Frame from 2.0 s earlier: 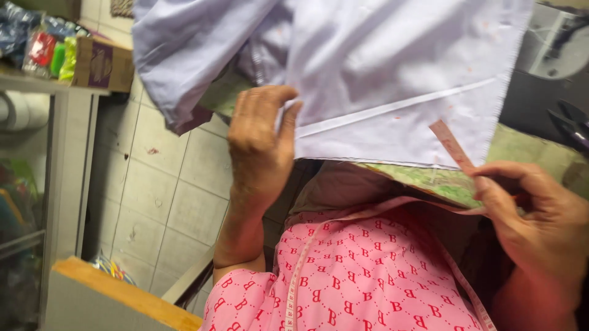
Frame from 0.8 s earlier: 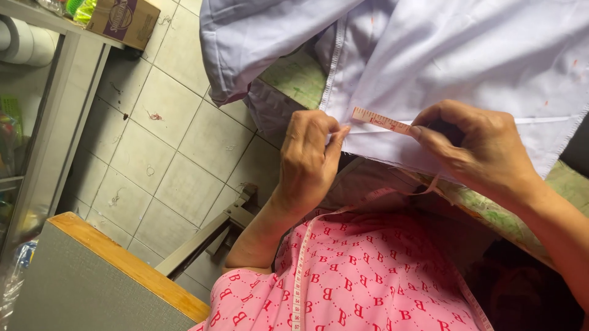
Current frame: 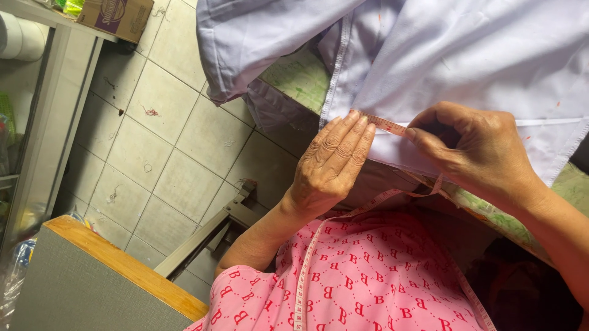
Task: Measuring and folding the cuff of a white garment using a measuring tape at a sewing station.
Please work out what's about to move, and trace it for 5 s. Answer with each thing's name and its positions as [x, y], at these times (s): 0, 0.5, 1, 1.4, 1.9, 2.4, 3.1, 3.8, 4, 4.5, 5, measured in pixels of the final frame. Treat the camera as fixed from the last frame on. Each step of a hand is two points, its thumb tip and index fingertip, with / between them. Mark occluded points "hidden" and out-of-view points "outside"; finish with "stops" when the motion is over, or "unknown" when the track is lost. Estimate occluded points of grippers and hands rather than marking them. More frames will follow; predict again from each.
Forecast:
pink measuring tape: [396, 129] [463, 151] [491, 155] [492, 154] [485, 153] [481, 151] [484, 148] [479, 147] [474, 151] [500, 149] [526, 153]
orange tailor's chalk: hidden hidden outside outside [588, 177] [585, 177] [579, 176] hidden hidden hidden outside
left hand: [358, 145]/[372, 128] [367, 141]/[392, 127] [367, 141]/[394, 128] [356, 137]/[394, 126] [369, 143]/[393, 128] [365, 144]/[392, 126] [365, 143]/[393, 125] [375, 141]/[391, 121] [471, 168]/[482, 151] [506, 169]/[523, 152] [502, 170]/[522, 155]
right hand: [416, 136]/[414, 137] [511, 170]/[516, 172] [539, 171]/[543, 178] [540, 169]/[542, 178] [534, 170]/[544, 180] [537, 166]/[542, 177] [538, 165]/[547, 166] [531, 180]/[517, 158] [533, 179]/[518, 156] [533, 186]/[532, 152] [570, 149]/[578, 141]

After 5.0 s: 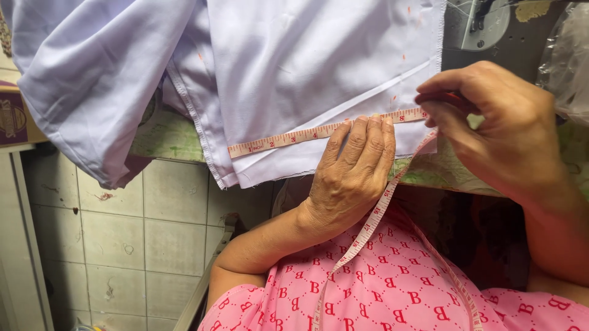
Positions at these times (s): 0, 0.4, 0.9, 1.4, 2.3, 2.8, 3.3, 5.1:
white garment: [262, 78] [262, 78] [262, 78] [262, 78] [262, 78] [309, 79] [312, 105] [336, 79]
pink measuring tape: [396, 117] [388, 121] [377, 120] [400, 119] [367, 253] [363, 256] stops
orange tailor's chalk: [433, 97] [405, 106] [398, 108] [473, 96] [546, 31] stops
left hand: [376, 146]/[389, 122] [378, 147]/[390, 122] [375, 147]/[387, 122] [379, 146]/[388, 130] [390, 142]/[396, 140] unknown
right hand: [424, 100]/[424, 92] [408, 108]/[405, 106] [404, 109]/[400, 111] [484, 97]/[483, 86] [407, 194]/[408, 150] [422, 158]/[402, 151] [439, 225]/[421, 218] [409, 190]/[425, 129]

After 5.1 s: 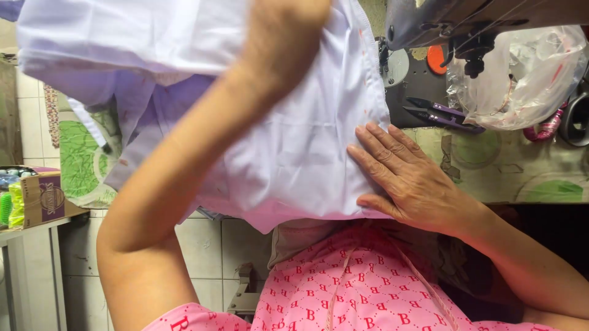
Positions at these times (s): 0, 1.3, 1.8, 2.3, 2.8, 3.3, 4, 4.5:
white garment: [267, 120] [287, 125] [292, 129] [293, 132] [291, 144] [287, 146] [284, 146] [273, 119]
left hand: [337, 30]/[334, 42] [381, 83]/[382, 32] unknown
right hand: [356, 200]/[351, 146] [381, 139]/[389, 82] [384, 138]/[387, 84] [387, 124]/[393, 92] [389, 143]/[392, 108] [399, 180]/[387, 157] [419, 207]/[398, 210] [410, 102]/[399, 90]

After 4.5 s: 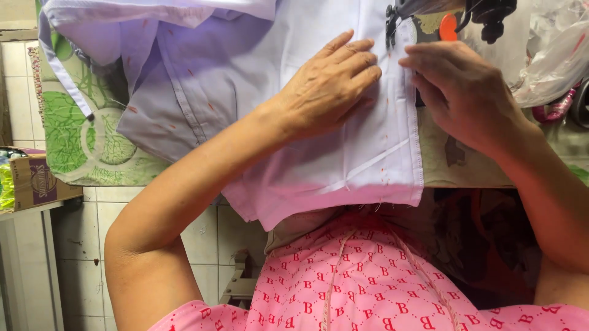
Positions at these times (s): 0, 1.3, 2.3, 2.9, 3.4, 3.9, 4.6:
white garment: [267, 92] [272, 69] [271, 68] [269, 65] [281, 79] [280, 79] [279, 68]
left hand: [372, 99]/[374, 77] [369, 84]/[383, 54] [371, 76]/[381, 46] [372, 67]/[380, 34] [371, 120]/[369, 118] [363, 136]/[378, 132] [367, 128]/[379, 120]
right hand: [413, 79]/[402, 65] [390, 81]/[394, 53] [390, 80]/[392, 67] [387, 85]/[392, 52] [405, 124]/[386, 101] [414, 144]/[390, 132] [397, 142]/[389, 123]

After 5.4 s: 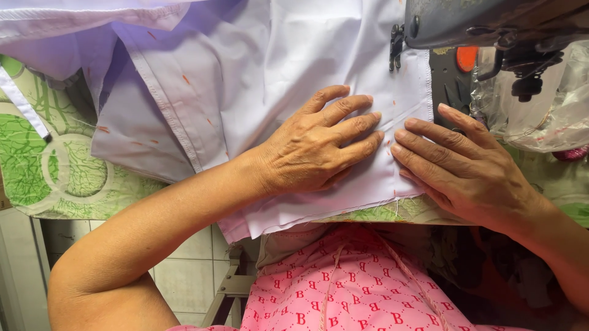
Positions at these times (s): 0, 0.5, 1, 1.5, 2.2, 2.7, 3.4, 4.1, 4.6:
white garment: [258, 92] [251, 81] [244, 73] [241, 67] [238, 60] [227, 59] [245, 55] stops
left hand: [362, 149]/[377, 137] [364, 129]/[379, 118] [361, 113]/[379, 100] [351, 95]/[375, 82] [360, 72]/[374, 59] [310, 121]/[345, 78] [380, 115]/[388, 109] [380, 106]/[386, 96] [379, 106]/[391, 96]
right hand: [400, 167]/[391, 149] [399, 153]/[394, 131] [402, 139]/[397, 115] [402, 124]/[398, 98] [411, 104]/[402, 70] [422, 107]/[401, 95] [429, 99]/[406, 89] [428, 93]/[406, 75] [428, 93]/[405, 77]

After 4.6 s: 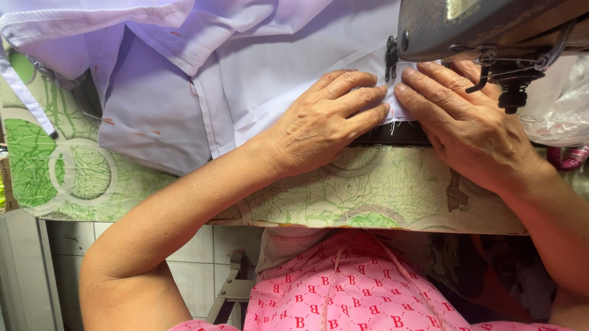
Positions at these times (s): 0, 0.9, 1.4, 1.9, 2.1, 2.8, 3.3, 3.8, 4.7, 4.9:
white garment: [244, 64] [237, 66] [231, 74] [235, 70] [236, 67] [237, 55] [236, 49] [229, 49] [223, 54] [230, 51]
left hand: [374, 117]/[385, 108] [370, 113]/[381, 108] [366, 118]/[385, 112] [365, 120]/[384, 119] [368, 124]/[382, 120] [365, 126]/[377, 117] [368, 104]/[375, 98] [369, 81]/[368, 83] outside [399, 20]/outside
right hand: [421, 105]/[399, 89] [469, 169]/[457, 148] unknown

